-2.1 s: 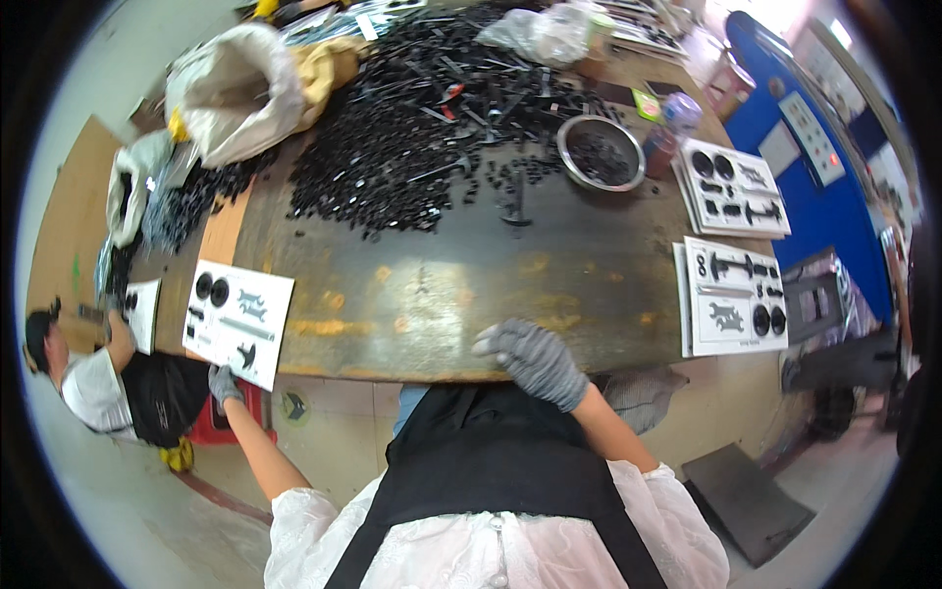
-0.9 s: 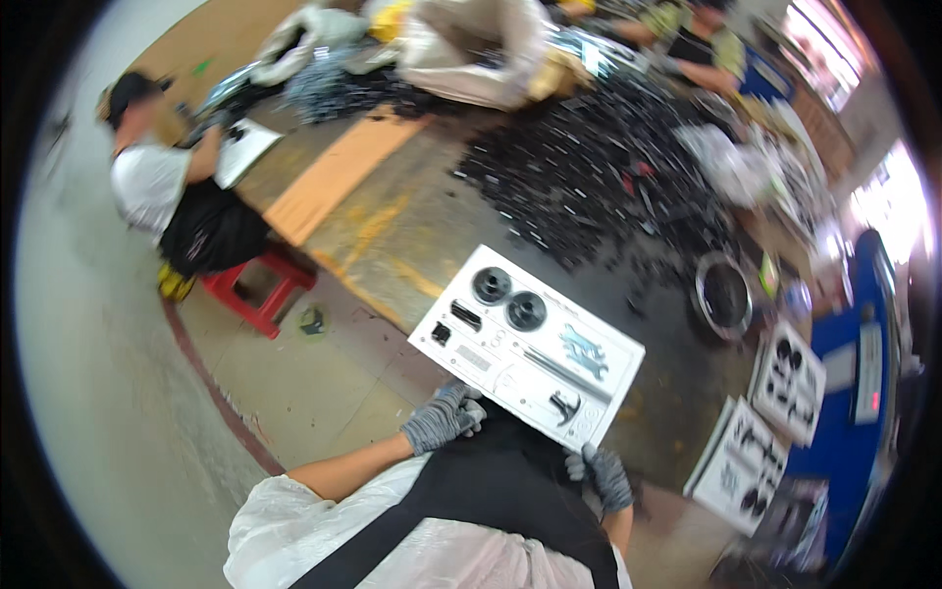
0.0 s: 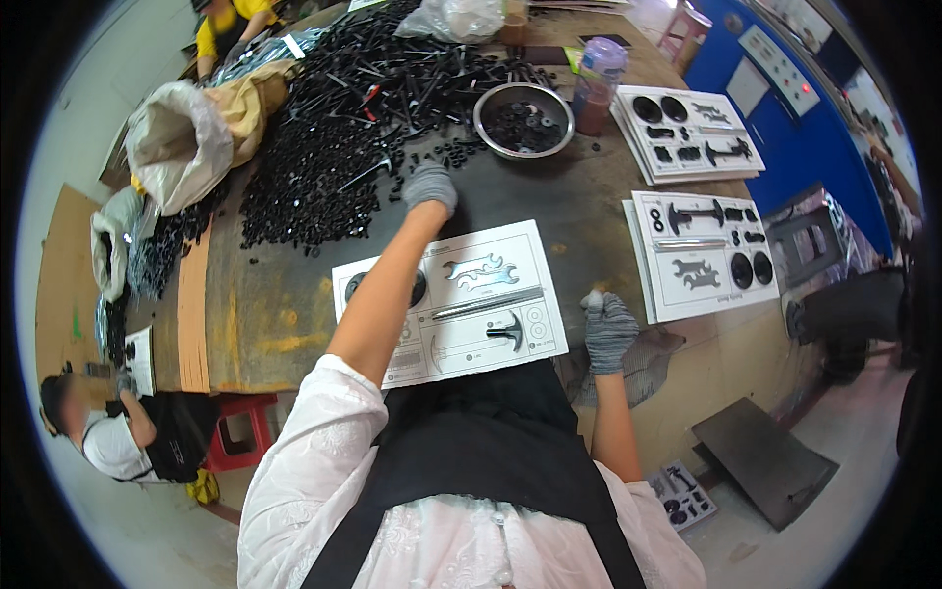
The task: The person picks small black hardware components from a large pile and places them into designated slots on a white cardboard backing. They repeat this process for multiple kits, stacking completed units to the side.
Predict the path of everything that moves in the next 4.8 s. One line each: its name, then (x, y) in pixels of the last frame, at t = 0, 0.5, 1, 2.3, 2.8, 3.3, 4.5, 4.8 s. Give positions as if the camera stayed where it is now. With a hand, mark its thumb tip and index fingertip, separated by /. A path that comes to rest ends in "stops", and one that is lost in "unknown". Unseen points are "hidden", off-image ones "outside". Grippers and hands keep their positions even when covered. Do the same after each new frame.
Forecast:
black T-handle bolt: (454, 256) (464, 355) (476, 345) (460, 352) stops
left hand: (438, 180)/(430, 177) (461, 365)/(459, 345) (475, 358)/(471, 340) (309, 351)/(311, 348) (305, 354)/(307, 350) (304, 354)/(308, 350) (374, 217)/(377, 210) (441, 184)/(431, 172)
right hand: (594, 291)/(591, 304) (526, 331)/(524, 316) (513, 328)/(508, 317) (527, 128)/(530, 123) (548, 316)/(550, 306) (541, 334)/(541, 317) (577, 285)/(577, 278) (570, 285)/(570, 278)

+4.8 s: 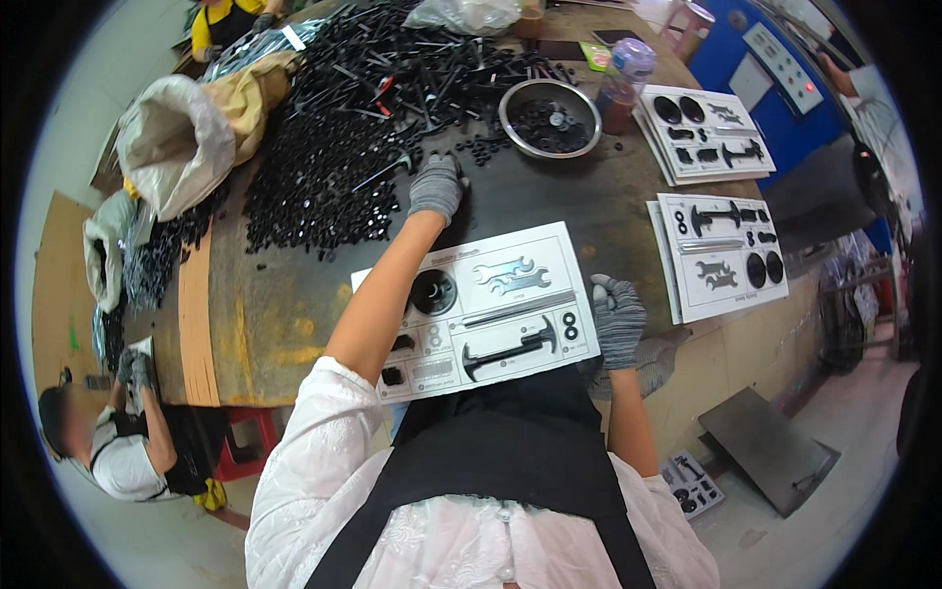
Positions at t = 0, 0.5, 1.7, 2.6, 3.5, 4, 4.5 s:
left hand: (463, 181)/(452, 169) (488, 171)/(475, 156) (434, 341)/(429, 317) (324, 280)/(316, 279) (428, 382)/(414, 370) (312, 244)/(301, 244) (399, 340)/(391, 326)
right hand: (599, 287)/(600, 279) (599, 288)/(598, 280) (600, 287)/(599, 279) (394, 227)/(399, 208) (432, 365)/(440, 359) (385, 241)/(390, 218) (441, 305)/(440, 294)

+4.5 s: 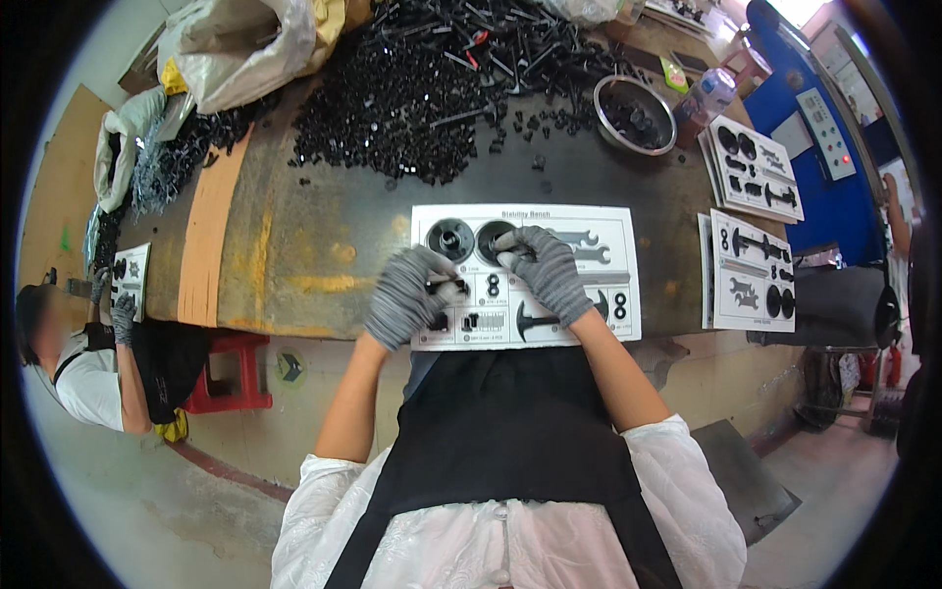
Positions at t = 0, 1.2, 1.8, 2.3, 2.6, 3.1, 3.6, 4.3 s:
left hand: (450, 284)/(444, 268) (420, 233)/(414, 218) (439, 225)/(431, 216) (488, 334)/(478, 311) (489, 337)/(476, 302) (466, 305)/(447, 276) (413, 180)/(395, 175) (382, 222)/(376, 212)
right hand: (500, 257)/(501, 246) (470, 220)/(469, 203) (437, 181)/(454, 161) (480, 246)/(479, 236) (499, 314)/(495, 295) (487, 282)/(484, 265) (445, 185)/(445, 171) (508, 265)/(504, 254)

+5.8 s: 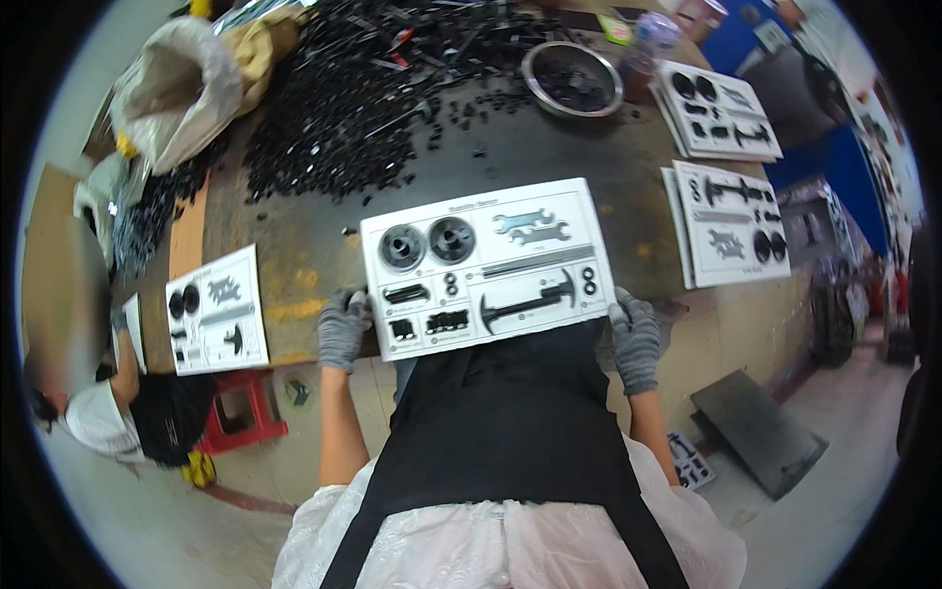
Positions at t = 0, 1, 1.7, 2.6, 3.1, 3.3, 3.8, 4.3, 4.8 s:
white cardboard kit card: (487, 268) (690, 212) (732, 214) stops
white cardboard kit card: (215, 312) (215, 312) (215, 312) (222, 315) (241, 311) (241, 316) (240, 327) (349, 316) (453, 281)
left hand: (361, 302)/(359, 295) (591, 221)/(591, 202) (618, 220)/(620, 208) (216, 359)/(208, 357) (232, 362)/(216, 367) (228, 367)/(211, 373) (232, 373)/(217, 378) (358, 404)/(325, 390) (429, 320)/(423, 295)
right hand: (614, 309)/(618, 294) (768, 256)/(765, 246) (789, 272)/(791, 265) (423, 226)/(416, 220) (361, 386)/(352, 391) (351, 397)/(344, 398) (287, 366)/(293, 375) (456, 350)/(454, 366) (584, 311)/(574, 326)

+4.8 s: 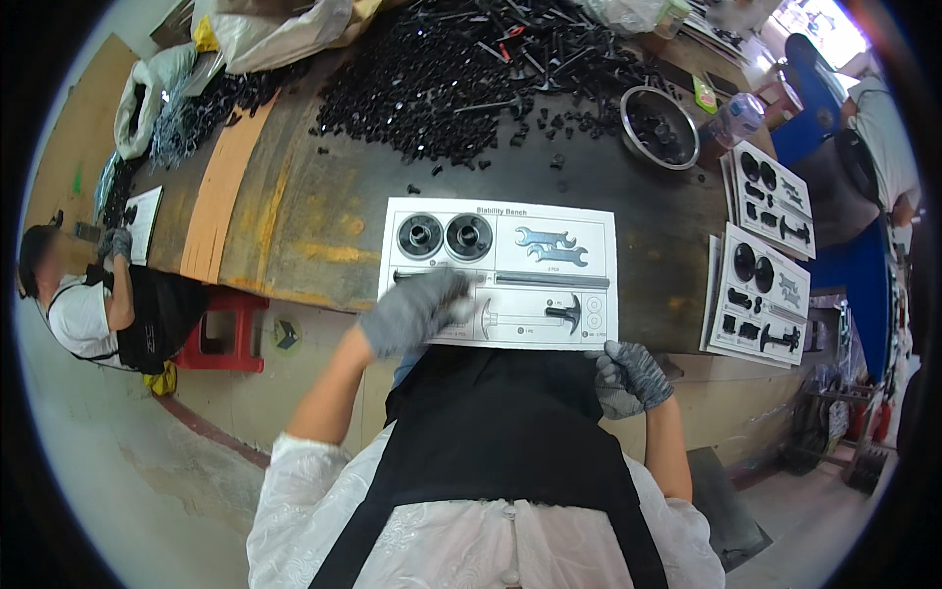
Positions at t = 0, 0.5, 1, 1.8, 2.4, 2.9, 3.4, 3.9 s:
black T-handle bolt: (489, 105) (508, 178) (531, 284) (538, 319) (520, 319) stops
left hand: (470, 303)/(469, 278) (492, 105)/(489, 95) (521, 281)/(520, 266) (516, 329)/(523, 310) (459, 294)/(458, 268) (350, 265)/(349, 259) stops
right hand: (608, 341)/(592, 353) (644, 348)/(625, 351) (569, 305)/(566, 281) (572, 315)/(571, 302) (650, 143)/(653, 132) (642, 142)/(648, 135) (655, 142)/(660, 138) (657, 137)/(665, 133)

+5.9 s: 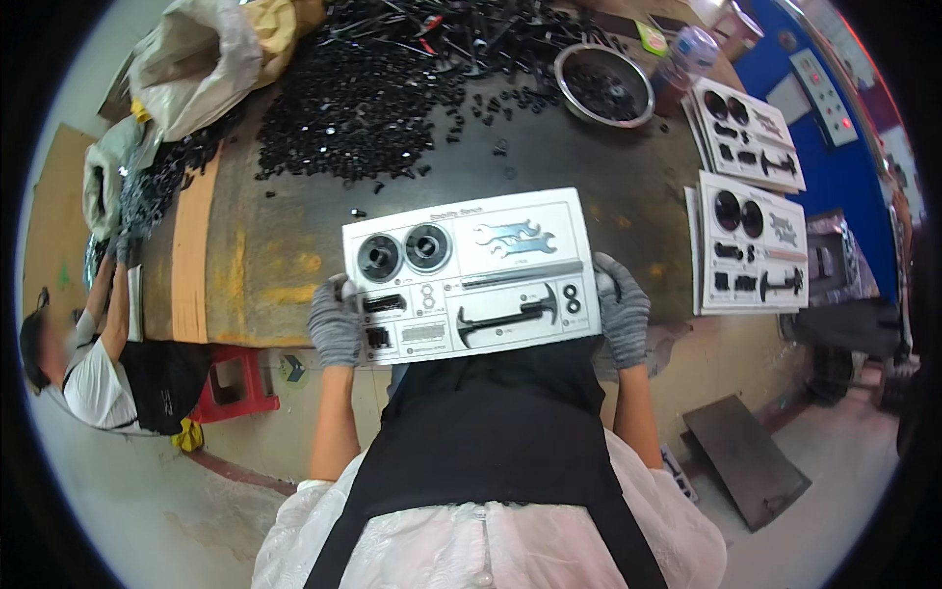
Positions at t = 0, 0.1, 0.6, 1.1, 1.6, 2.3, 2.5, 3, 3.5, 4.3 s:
pair of black nuts: hidden hidden hidden hidden hidden hidden (485, 164) (459, 225) (432, 292) (432, 292)
left hand: (342, 286)/(341, 281) (347, 276)/(344, 274) (377, 217)/(372, 209) (462, 121)/(454, 111) (523, 118)/(531, 109) (535, 165)/(532, 150) (483, 171)/(484, 159) (432, 305)/(439, 289) (385, 180)/(363, 186) (416, 342)/(405, 327)
right hand: (603, 275)/(602, 259) (606, 274)/(602, 261) (621, 265)/(617, 253) (619, 260)/(615, 250) (618, 261)/(615, 251) (617, 261)/(613, 251) (616, 261)/(613, 251) (622, 259)/(619, 248) (599, 233)/(596, 220) (411, 258)/(418, 248)

